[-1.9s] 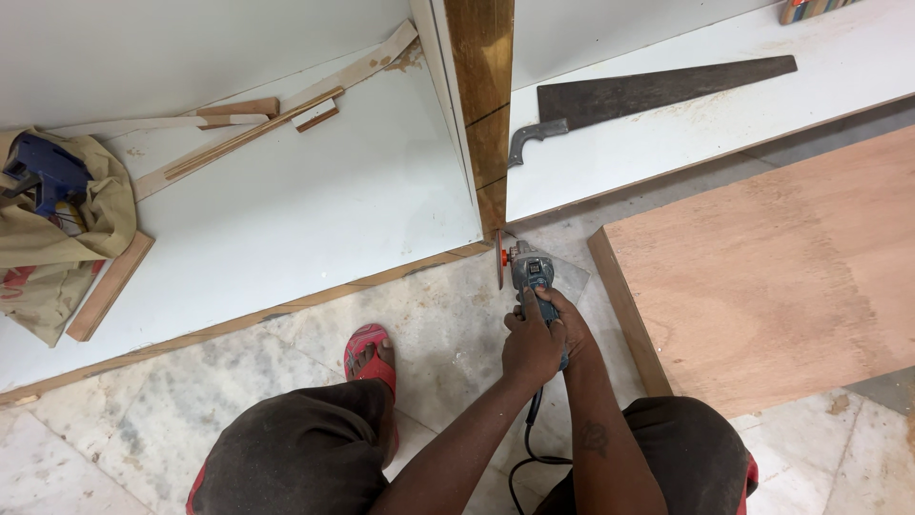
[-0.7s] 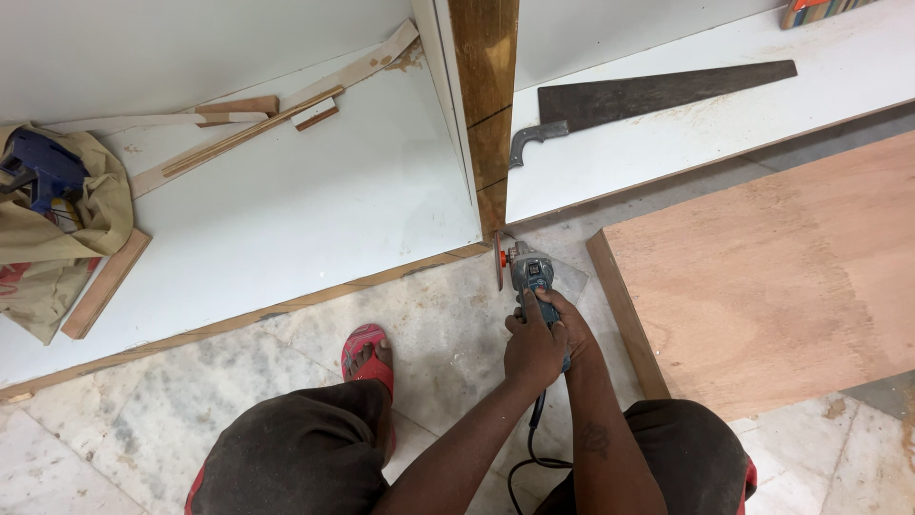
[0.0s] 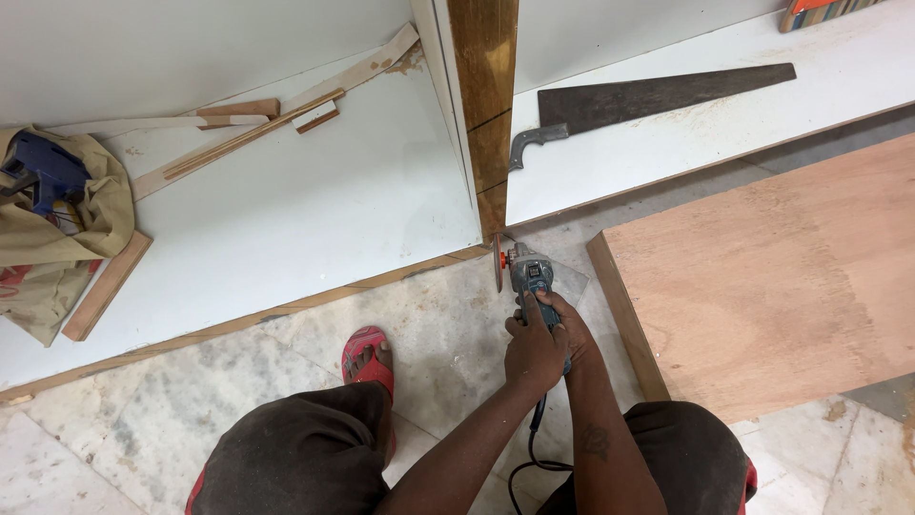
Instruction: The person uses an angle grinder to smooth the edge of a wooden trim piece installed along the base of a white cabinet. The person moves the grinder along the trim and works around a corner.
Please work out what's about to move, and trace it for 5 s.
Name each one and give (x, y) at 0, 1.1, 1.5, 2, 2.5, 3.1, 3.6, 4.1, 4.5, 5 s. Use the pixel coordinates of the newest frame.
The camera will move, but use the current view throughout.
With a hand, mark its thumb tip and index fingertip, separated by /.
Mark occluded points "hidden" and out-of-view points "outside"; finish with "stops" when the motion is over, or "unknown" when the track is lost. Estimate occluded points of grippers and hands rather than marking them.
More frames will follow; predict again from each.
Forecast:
blue angle grinder with orange disc: (538, 293) (537, 294) (537, 294) (548, 310) (557, 309) (567, 301) (548, 285) (540, 283) stops
left hand: (560, 328)/(521, 293) (558, 326)/(520, 292) (559, 328)/(520, 294) (577, 333)/(513, 306) (586, 347)/(542, 305) (600, 328)/(550, 290) (576, 313)/(547, 277) (568, 307)/(532, 270) (567, 306)/(531, 272) (567, 308)/(520, 274)
right hand: (540, 294)/(526, 300) (540, 292)/(527, 299) (540, 296)/(526, 303) (550, 314)/(535, 314) (549, 304)/(539, 312) (558, 296)/(549, 300) (537, 280)/(525, 284) (529, 275)/(517, 279) stops

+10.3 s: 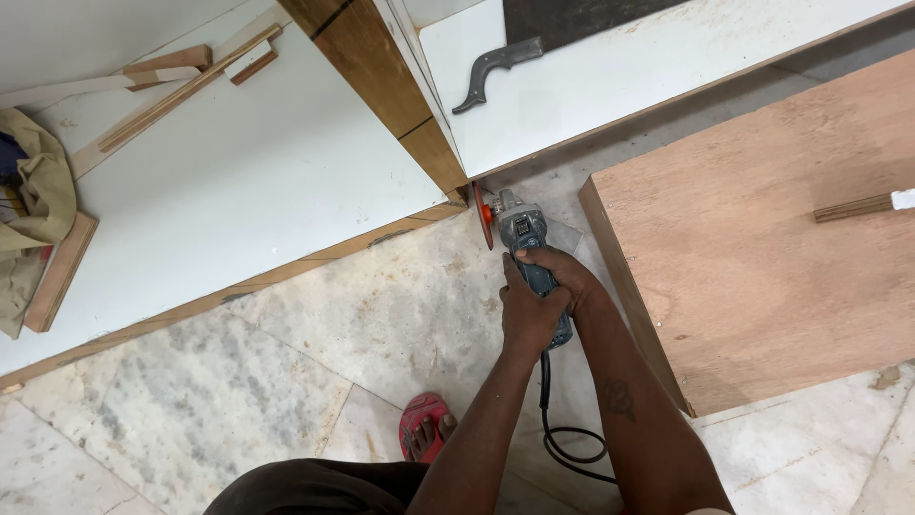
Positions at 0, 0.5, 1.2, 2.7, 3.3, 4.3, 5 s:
left hand: (564, 294)/(500, 258) (556, 292)/(493, 257) (555, 287)/(492, 252) (563, 325)/(507, 263) (573, 313)/(516, 262) (570, 302)/(514, 257) (571, 301)/(514, 259)

